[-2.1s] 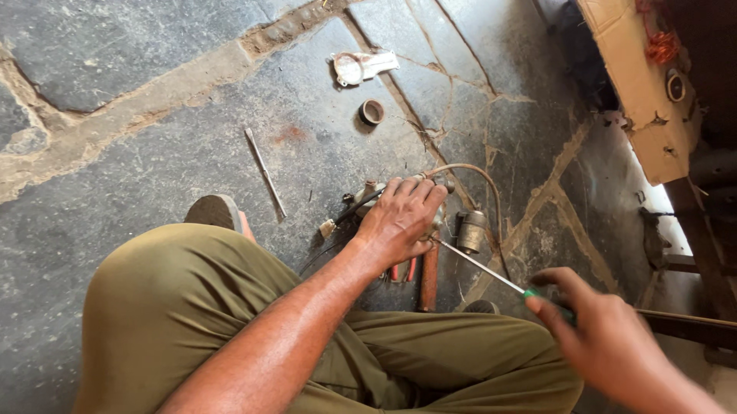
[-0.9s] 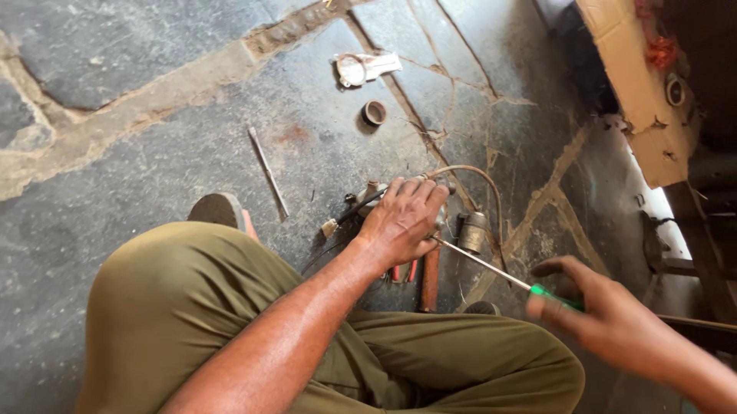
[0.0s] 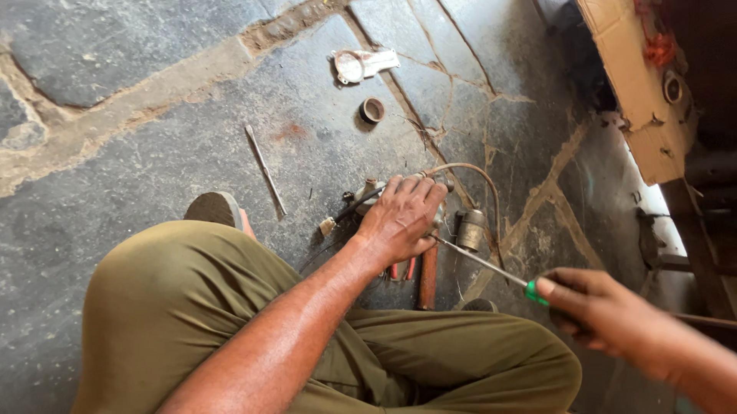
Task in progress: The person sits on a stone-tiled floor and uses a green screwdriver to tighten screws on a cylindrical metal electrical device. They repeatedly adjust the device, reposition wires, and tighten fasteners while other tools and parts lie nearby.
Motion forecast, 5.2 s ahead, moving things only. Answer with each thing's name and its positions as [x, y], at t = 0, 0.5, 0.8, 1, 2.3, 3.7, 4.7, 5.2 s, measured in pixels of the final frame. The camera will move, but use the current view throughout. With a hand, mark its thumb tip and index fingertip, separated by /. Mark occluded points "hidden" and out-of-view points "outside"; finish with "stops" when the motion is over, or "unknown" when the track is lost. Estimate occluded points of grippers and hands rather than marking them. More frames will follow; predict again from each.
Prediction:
right hand: [541, 292]/[544, 296] [540, 296]/[547, 300] [543, 315]/[543, 270] [536, 296]/[540, 301] [548, 296]/[531, 260] [550, 282]/[556, 282] [582, 308]/[587, 291] [578, 303]/[582, 293]

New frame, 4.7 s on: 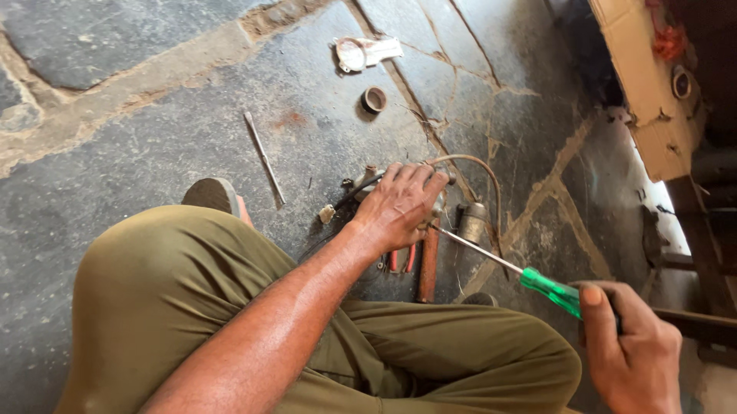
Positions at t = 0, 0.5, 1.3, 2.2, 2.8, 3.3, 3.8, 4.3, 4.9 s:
right hand: [583, 303]/[589, 286] [580, 299]/[584, 288] [550, 334]/[563, 292] [586, 292]/[593, 289] [562, 298]/[577, 284] [570, 293]/[588, 274] [555, 329]/[580, 282] [584, 300]/[590, 272] [581, 314]/[602, 268]

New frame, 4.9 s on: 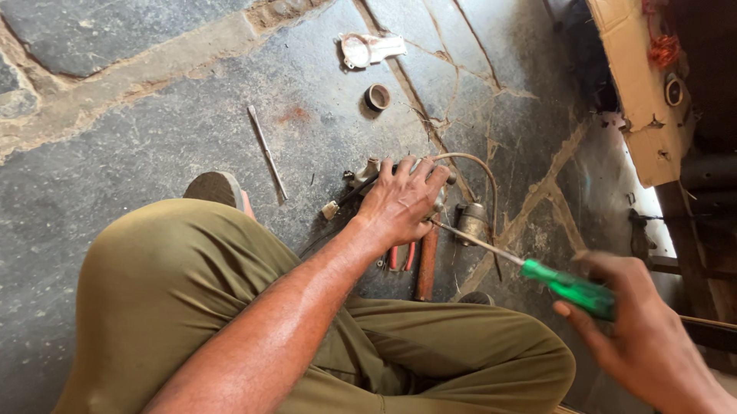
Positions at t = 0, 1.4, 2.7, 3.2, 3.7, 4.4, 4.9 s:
green-handled screwdriver: [518, 262] [517, 258] [509, 263] [505, 272] stops
left hand: [426, 227]/[441, 169] [427, 222]/[439, 169] [427, 221]/[440, 168] [431, 218]/[435, 167] [409, 218]/[431, 166] [410, 216]/[430, 168] [402, 219]/[429, 172]
right hand: [576, 314]/[597, 269] [583, 277]/[586, 263] [551, 313]/[577, 265] [542, 299]/[542, 298] [531, 320]/[532, 279] [546, 307]/[494, 264] [513, 295]/[501, 266]

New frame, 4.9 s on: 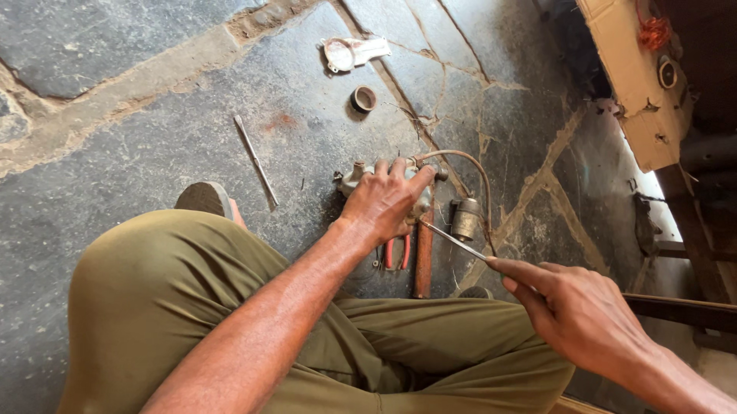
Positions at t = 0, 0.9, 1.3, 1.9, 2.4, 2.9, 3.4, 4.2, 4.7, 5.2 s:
green-handled screwdriver: [495, 262] [501, 260] [521, 261] [633, 270] [497, 234] [471, 242] [465, 247] stops
cylindrical metal motor with cable: [390, 189] [389, 193] [387, 193] [385, 192] [368, 189] [368, 189] [369, 193] [349, 122] [346, 139] [341, 177]
long thin bolt: hidden hidden hidden hidden hidden hidden hidden [335, 185] [340, 210] [415, 195]
left hand: [397, 218]/[421, 170] [401, 226]/[420, 176] [402, 230]/[418, 178] [382, 238]/[403, 152] [251, 146]/[258, 137] [310, 217]/[327, 149] [367, 221]/[379, 162] [365, 160]/[346, 93] [349, 169]/[343, 108] [342, 207]/[336, 139]
right hand: [509, 287]/[496, 259] [537, 301]/[497, 262] [504, 289]/[485, 255] [537, 251]/[538, 234] [405, 225]/[416, 213] [390, 255]/[411, 226] [427, 222]/[440, 219] [365, 207]/[356, 171] [362, 240]/[354, 212] [428, 210]/[425, 197]

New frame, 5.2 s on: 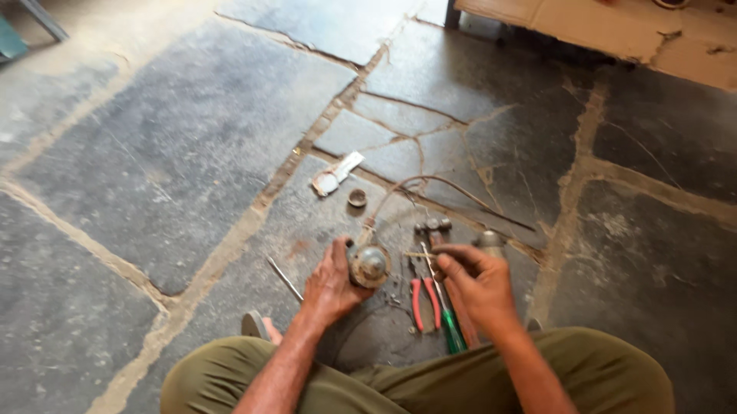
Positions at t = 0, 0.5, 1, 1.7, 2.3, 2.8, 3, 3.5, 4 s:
long thin bolt: [420, 254] [374, 265] [373, 260] [377, 257] hidden hidden hidden hidden [374, 258]
left hand: [377, 289]/[348, 239] [372, 300]/[349, 253] [366, 304]/[354, 263] [371, 295]/[354, 275] [365, 291]/[357, 276] [360, 294]/[355, 277] [359, 287]/[354, 271] [362, 291]/[359, 279] [362, 287]/[361, 269]
right hand: [441, 261]/[436, 251] [391, 276]/[388, 263] [389, 273]/[381, 255] [392, 263]/[389, 251] [387, 270]/[382, 257] [390, 276]/[382, 264] [391, 275]/[381, 262] [386, 260]/[400, 264] [388, 270]/[382, 255]

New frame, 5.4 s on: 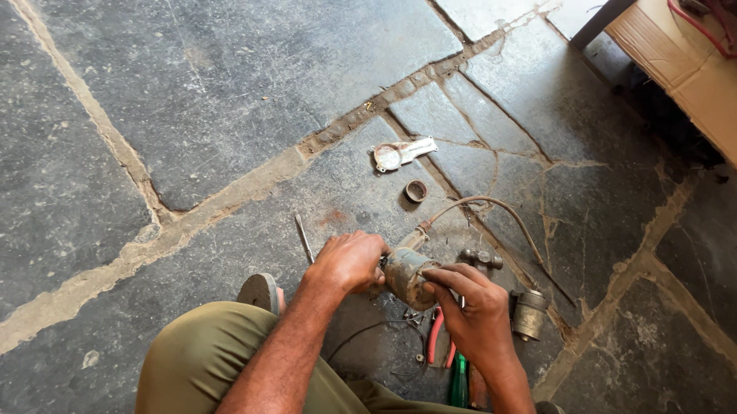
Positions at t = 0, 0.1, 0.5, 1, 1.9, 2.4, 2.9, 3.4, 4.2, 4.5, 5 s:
green-handled screwdriver: [462, 353] [462, 353] [462, 353] [462, 353] [462, 353] [462, 353] [462, 353] [462, 353] [514, 348] [514, 375] [514, 346]
cylindrical metal motor with cable: [404, 275] [404, 275] [405, 269] [406, 269] [407, 268] [408, 270] [401, 267] [410, 260] [421, 259] [425, 268] [427, 270]
left hand: [380, 282]/[383, 263] [381, 283]/[382, 265] [416, 317]/[384, 268] [415, 318]/[381, 272] [410, 310]/[385, 273] [414, 315]/[384, 275] [402, 297]/[383, 276] [417, 294]/[393, 217] [461, 275]/[414, 217] [468, 280]/[433, 237] [460, 271]/[444, 243]
right hand: [429, 285]/[428, 270] [428, 284]/[429, 269] [424, 286]/[426, 270] [421, 282]/[429, 264] [419, 277]/[431, 280] [430, 271]/[443, 279] [416, 278]/[427, 274] [492, 285]/[498, 298] [535, 331]/[547, 302] [623, 382]/[561, 319] [613, 373]/[577, 313]

